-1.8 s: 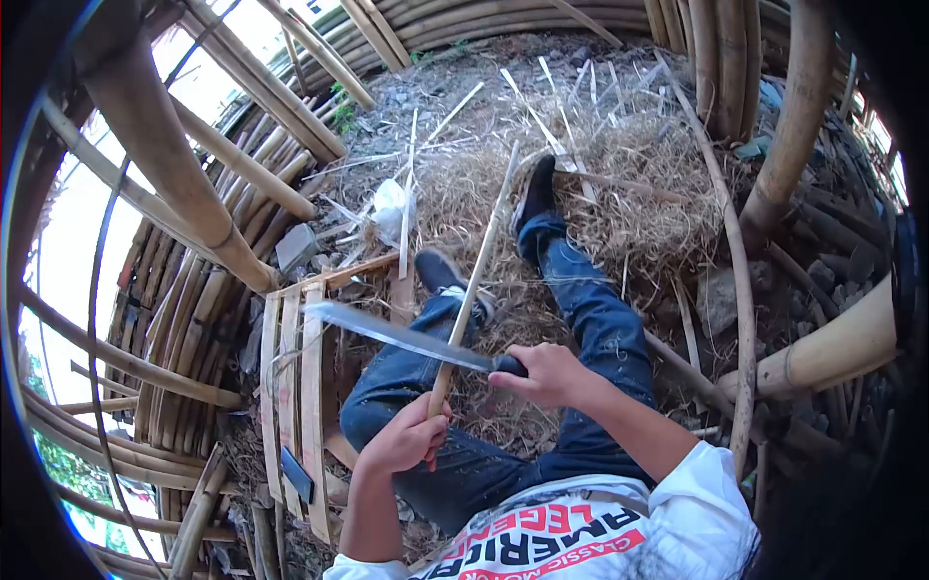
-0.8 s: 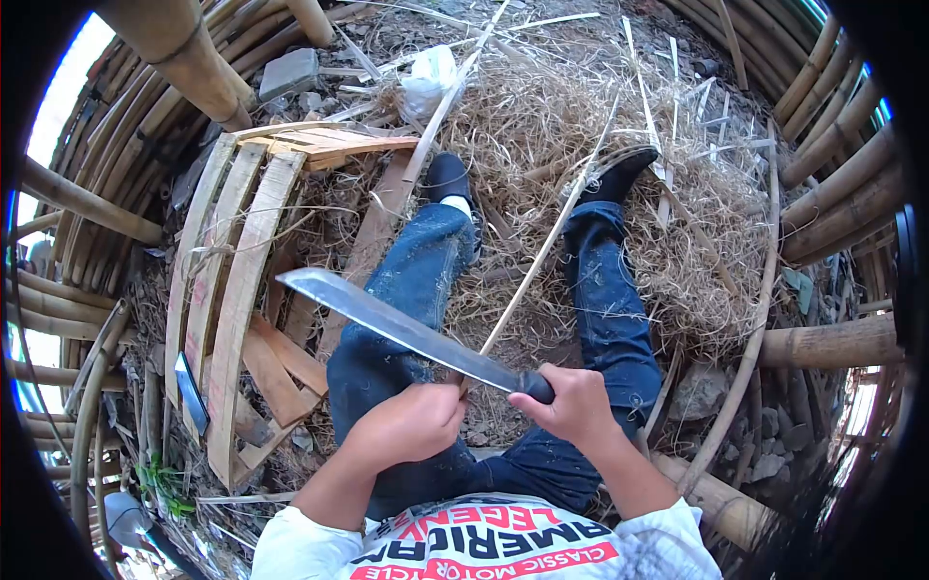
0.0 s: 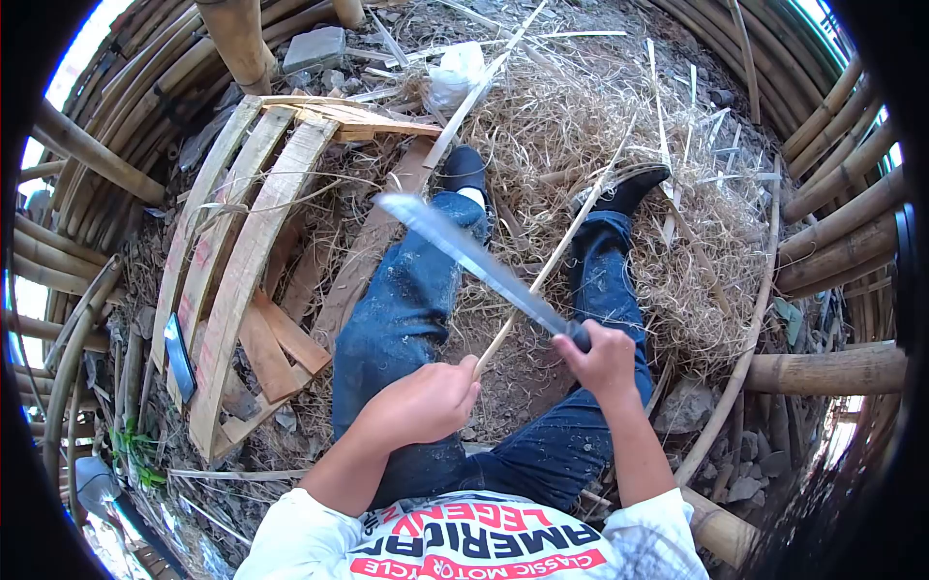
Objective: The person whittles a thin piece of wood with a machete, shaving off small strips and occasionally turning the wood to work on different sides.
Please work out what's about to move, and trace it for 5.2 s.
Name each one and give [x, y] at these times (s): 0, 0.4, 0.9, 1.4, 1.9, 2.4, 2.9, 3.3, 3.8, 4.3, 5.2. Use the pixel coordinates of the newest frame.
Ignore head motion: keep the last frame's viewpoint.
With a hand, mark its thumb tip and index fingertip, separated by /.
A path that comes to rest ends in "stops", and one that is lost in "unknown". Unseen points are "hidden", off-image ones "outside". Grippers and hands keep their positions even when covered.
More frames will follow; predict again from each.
machete with black handle: [486, 270] [485, 271] [570, 211] [595, 196] [570, 295] [529, 296] [446, 313] [439, 323] [474, 307] [432, 348] [420, 365]
thin bamboo strip: [557, 254] [562, 249] [567, 242] [575, 244] [584, 243] [558, 288] [536, 314] [542, 311] [530, 315] [535, 314] [530, 328]
left hand: [479, 380]/[465, 378] [479, 389]/[464, 383] [478, 380]/[469, 373] [483, 386]/[473, 382] [489, 381]/[475, 376] [478, 412]/[464, 397] [463, 422]/[460, 435] [473, 439]/[473, 427] [460, 429]/[468, 423] [464, 427]/[461, 431] [467, 430]/[460, 431]
right hand: [556, 331]/[588, 341] [544, 349]/[572, 358] [604, 268]/[617, 296] [610, 248]/[616, 275] [542, 358]/[546, 372] [523, 407]/[532, 416] [489, 442]/[500, 442] [497, 425]/[516, 419] [518, 411]/[537, 415] [511, 428]/[540, 425] [507, 440]/[541, 431]

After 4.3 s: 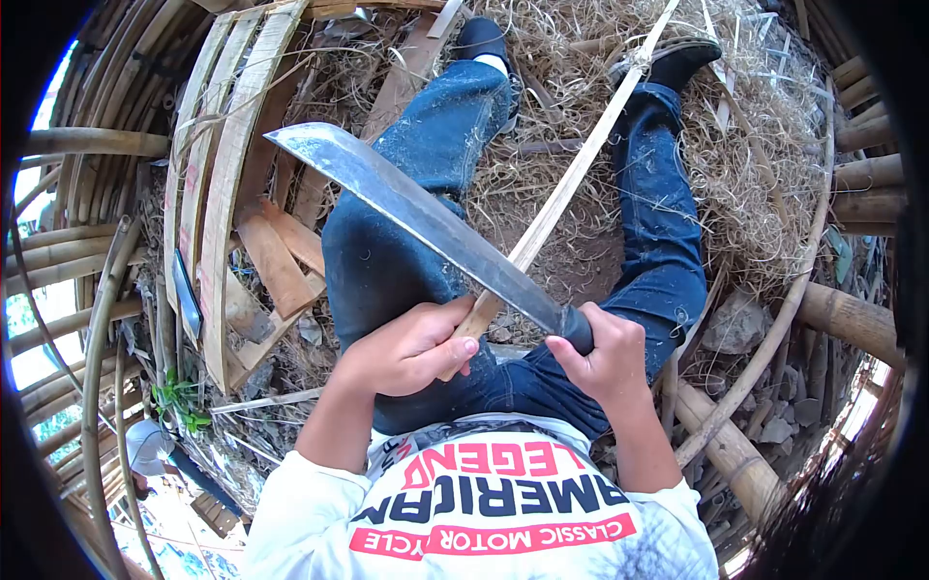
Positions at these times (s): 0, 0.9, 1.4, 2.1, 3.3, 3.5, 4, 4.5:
machete with black handle: [443, 232] [429, 254] [482, 217] [538, 188] [482, 272] [497, 266] [532, 248] [518, 299]
thin bamboo strip: [572, 181] [565, 201] [571, 194] [571, 188] [575, 199] [572, 204] [578, 225] [595, 275]
left hand: [478, 335]/[478, 338] [484, 338]/[478, 338] [484, 343]/[475, 344] [468, 364]/[462, 361] [474, 389]/[462, 379] [470, 401]/[464, 386] [487, 417]/[471, 422] [516, 466]/[486, 477]
right hand: [543, 335]/[580, 332] [538, 350]/[581, 340] [570, 330]/[604, 326] [604, 291]/[632, 299] [576, 329]/[620, 320] [589, 331]/[629, 318] [610, 327]/[642, 321] [603, 349]/[639, 339]

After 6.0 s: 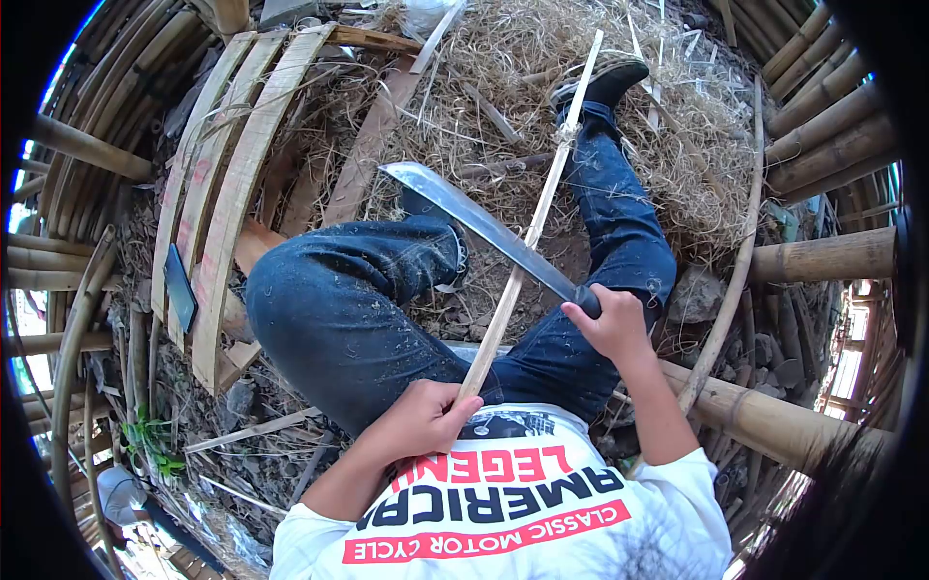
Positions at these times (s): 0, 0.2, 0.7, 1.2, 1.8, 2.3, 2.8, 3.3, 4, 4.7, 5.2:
machete with black handle: [493, 232] [502, 221] [491, 221] [459, 251] [481, 220] [474, 217] [480, 209] [491, 218] [466, 254] [468, 267] [510, 191]
thin bamboo strip: [541, 210] [544, 203] [541, 195] [554, 183] [536, 194] [538, 195] [537, 190] [539, 200] [531, 235] [534, 239] [534, 227]
left hand: [478, 396]/[463, 416] [481, 390]/[466, 411] [468, 386]/[450, 411] [481, 380]/[457, 406] [481, 367]/[455, 387] [477, 369]/[448, 386] [470, 375]/[441, 391] [474, 381]/[448, 393] [487, 399]/[461, 406] [493, 399]/[465, 411] [483, 403]/[454, 417]
right hand: [560, 304]/[594, 306] [553, 298]/[584, 309] [541, 302]/[573, 318] [540, 312]/[573, 310] [564, 283]/[592, 288] [546, 288]/[581, 293] [548, 284]/[579, 287] [557, 288]/[588, 288] [537, 315]/[570, 308] [533, 316]/[566, 301] [568, 265]/[593, 271]

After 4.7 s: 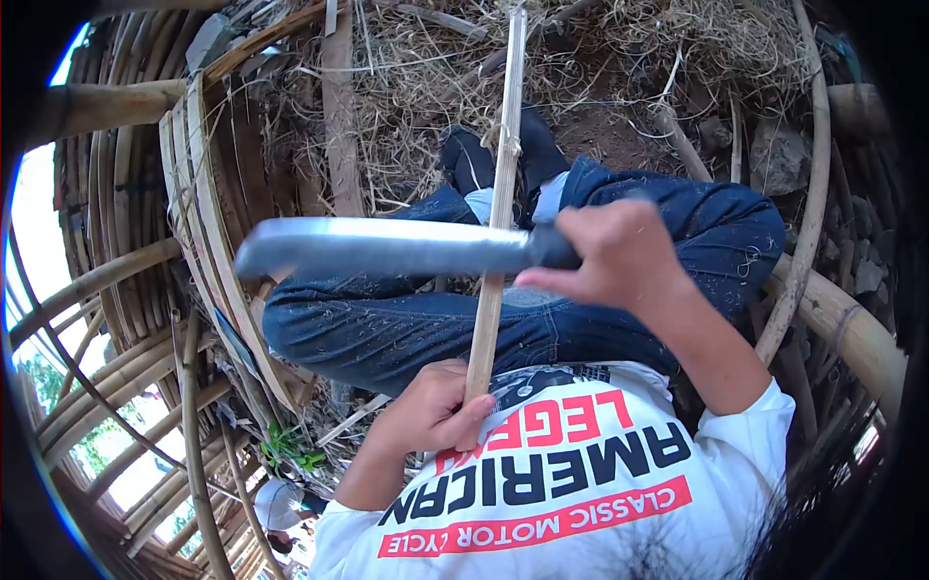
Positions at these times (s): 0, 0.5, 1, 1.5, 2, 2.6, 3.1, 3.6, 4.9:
machete with black handle: [418, 248] [447, 120] [457, 96] [427, 107] [434, 81] [482, 27] [379, 212] [365, 250] [454, 36]
thin bamboo strip: [505, 167] [496, 152] [491, 133] [485, 97] [493, 80] [498, 79] [499, 66] [500, 61] [482, 86]
left hand: [491, 397]/[466, 410] [478, 405]/[454, 419] [450, 413]/[440, 422] [455, 408]/[445, 417] [455, 410]/[441, 419] [432, 412]/[429, 424] [449, 395]/[435, 403] [464, 367]/[438, 382] [438, 403]/[426, 411]
right hand: [521, 281]/[576, 238] [560, 189]/[612, 177] [569, 133]/[611, 134] [542, 162]/[598, 150] [546, 115]/[595, 118] [577, 58]/[625, 66] [509, 236]/[566, 207] [487, 287]/[541, 254] [549, 81]/[594, 89]

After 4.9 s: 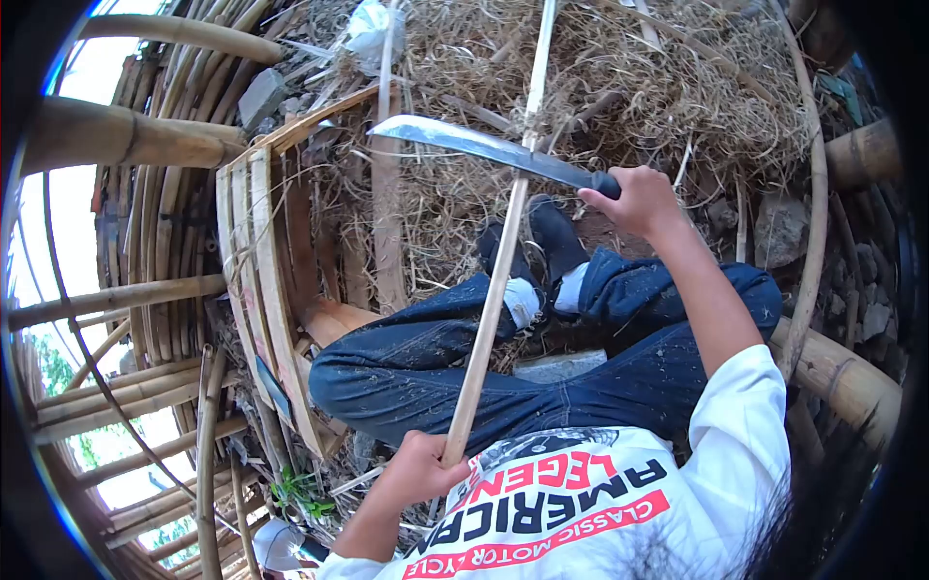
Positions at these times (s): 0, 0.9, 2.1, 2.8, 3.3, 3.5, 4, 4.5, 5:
machete with black handle: [496, 149] [506, 179] [511, 172] [471, 231] [483, 219] [497, 232] [441, 302] [430, 354] [460, 327]
thin bamboo strip: [518, 196] [528, 195] [513, 202] [505, 211] [496, 198] [468, 211] [515, 211] [529, 217] [531, 223]
left hand: [466, 460]/[455, 465] [451, 481]/[450, 476] [454, 481]/[448, 478] [453, 477]/[444, 474] [449, 454]/[427, 455] [413, 430]/[392, 424] [506, 414]/[474, 389] [515, 417]/[501, 386] [515, 417]/[492, 395]
right hand: [573, 195]/[610, 197] [587, 202]/[625, 189] [600, 223]/[632, 207] [568, 252]/[601, 224] [560, 296]/[591, 272] [552, 328]/[577, 306] [537, 388]/[550, 361] [515, 422]/[538, 393] [537, 398]/[571, 373]

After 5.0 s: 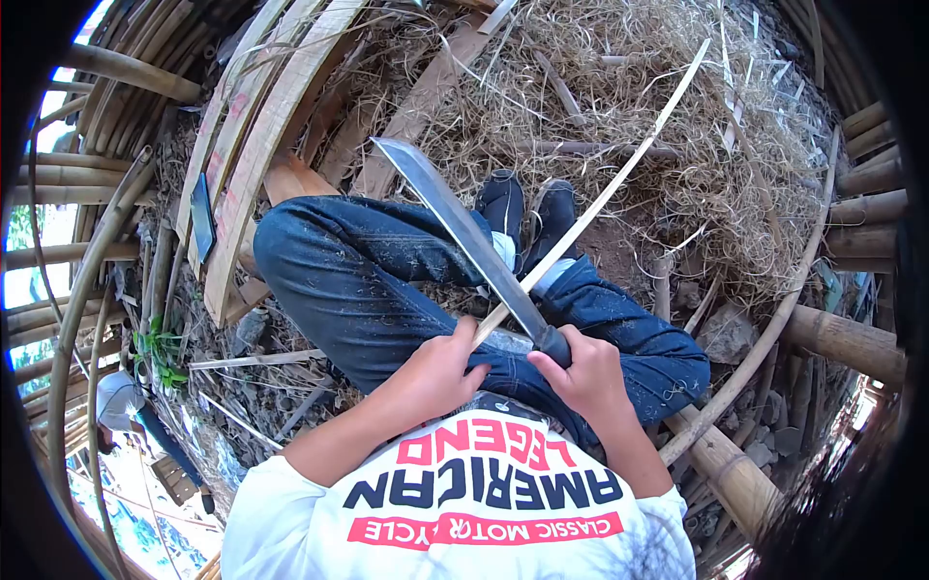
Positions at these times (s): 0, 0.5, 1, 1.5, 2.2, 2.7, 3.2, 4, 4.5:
machete with black handle: [476, 248] [465, 256] [540, 206] [440, 274] [448, 263] [556, 206] [535, 224] [559, 214] [501, 256]
thin bamboo strip: [601, 199] [598, 201] [584, 204] [599, 193] [587, 203] [585, 204] [576, 207] [577, 215] [571, 219]
left hand: [485, 364]/[469, 332] [478, 369]/[460, 343] [467, 376]/[445, 357] [476, 365]/[463, 340] [475, 360]/[459, 339] [475, 368]/[456, 346] [468, 372]/[450, 344] [474, 374]/[457, 346] [477, 370]/[459, 341]
right hand: [525, 353]/[557, 344] [521, 357]/[558, 344] [567, 316]/[590, 321] [511, 372]/[532, 356] [514, 363]/[519, 382] [596, 303]/[571, 338] [598, 316]/[575, 349] [608, 310]/[583, 341] [560, 336]/[558, 365]

